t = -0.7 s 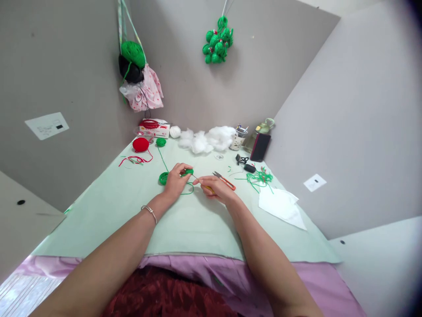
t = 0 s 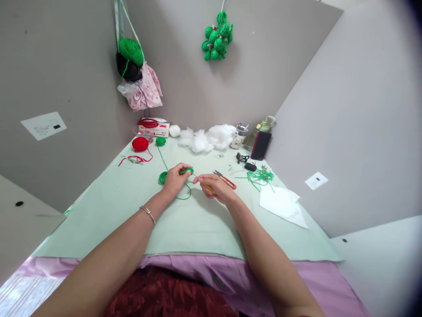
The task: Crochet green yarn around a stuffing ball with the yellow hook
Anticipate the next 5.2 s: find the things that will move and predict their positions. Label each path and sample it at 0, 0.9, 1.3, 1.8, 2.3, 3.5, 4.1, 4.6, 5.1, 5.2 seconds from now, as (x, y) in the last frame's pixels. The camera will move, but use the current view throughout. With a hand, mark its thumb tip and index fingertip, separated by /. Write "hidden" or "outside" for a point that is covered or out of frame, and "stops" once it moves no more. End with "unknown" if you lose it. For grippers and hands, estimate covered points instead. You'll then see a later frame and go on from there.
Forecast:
small green crochet piece: (189, 171) (191, 173) (191, 172) (183, 164) (190, 168) (190, 175) (194, 176) (194, 169) stops
yellow crochet hook: (207, 188) (202, 181) (196, 181) (201, 181) (203, 178) hidden hidden hidden (216, 166) (216, 166)
left hand: (192, 169)/(192, 165) (195, 170)/(194, 167) (193, 168)/(193, 164) (186, 161)/(187, 160) (193, 166)/(193, 163) (195, 170)/(194, 167) (199, 173)/(198, 170) (184, 164)/(184, 163) (187, 141)/(186, 138) (189, 141)/(187, 137)
right hand: (199, 181)/(193, 184) (197, 179)/(193, 183) (193, 181)/(190, 185) (197, 184)/(193, 187) (197, 176)/(196, 181) (195, 181)/(191, 186) (198, 180)/(196, 185) (207, 171)/(202, 172) (194, 140)/(187, 138) (193, 138)/(185, 133)

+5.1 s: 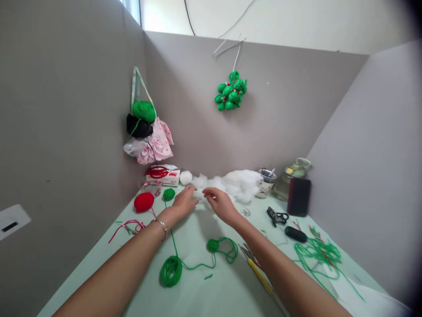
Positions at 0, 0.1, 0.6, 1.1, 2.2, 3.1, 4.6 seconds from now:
small green crochet piece: (212, 246) (212, 246) (212, 246) (212, 246) (236, 270) (225, 283) (231, 267)
small tuft of white stuffing: (198, 193) (200, 191) (196, 196) (181, 190) (209, 271) (223, 279) (225, 276)
left hand: (200, 196)/(198, 190) (202, 194)/(200, 188) (198, 191)/(198, 191) (184, 187)/(185, 187) (226, 272)/(221, 259) (228, 275)/(228, 274) (225, 271)/(223, 262)
right hand: (209, 197)/(201, 193) (207, 192)/(197, 186) (199, 196)/(194, 193) (195, 190)/(196, 184) (243, 269)/(236, 284) (231, 295)/(233, 294) (232, 290)/(228, 270)

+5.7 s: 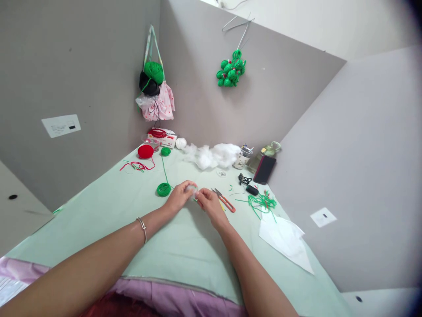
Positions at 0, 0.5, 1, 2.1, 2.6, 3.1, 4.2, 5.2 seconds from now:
small green crochet piece: (194, 195) (194, 192) (193, 189) (194, 190) (193, 189) (197, 187) (194, 189) (194, 190)
small tuft of white stuffing: (193, 190) (194, 193) (194, 196) (191, 198) (192, 198) (194, 196) (196, 197) (192, 196)

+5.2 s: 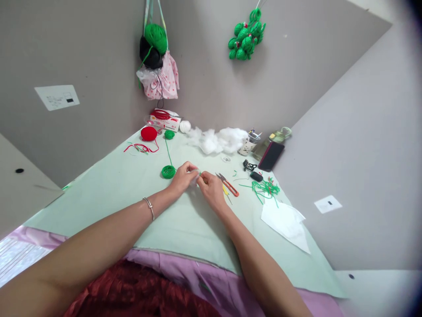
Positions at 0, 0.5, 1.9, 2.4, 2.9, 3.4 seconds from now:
right hand: (199, 179)/(202, 185) (202, 177)/(205, 185) (203, 176)/(202, 184) (199, 180)/(195, 185) (209, 168)/(208, 171) (204, 173)/(205, 184)

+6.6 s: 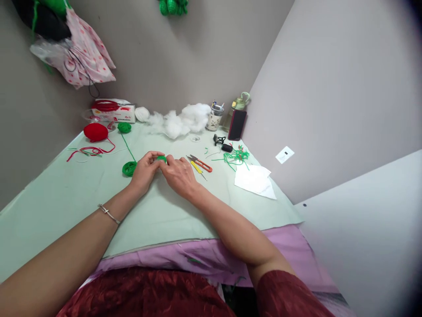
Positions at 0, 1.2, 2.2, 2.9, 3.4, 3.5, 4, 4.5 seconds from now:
small green crochet piece: (162, 159) (163, 161) (165, 160) (162, 161) (167, 161) (166, 162) (171, 160) (164, 162)
right hand: (167, 165)/(163, 169) (166, 167)/(171, 170) (169, 164)/(174, 169) (165, 168)/(169, 170) (170, 165)/(176, 168) (168, 166)/(173, 169) (170, 164)/(178, 166) (166, 167)/(173, 171)

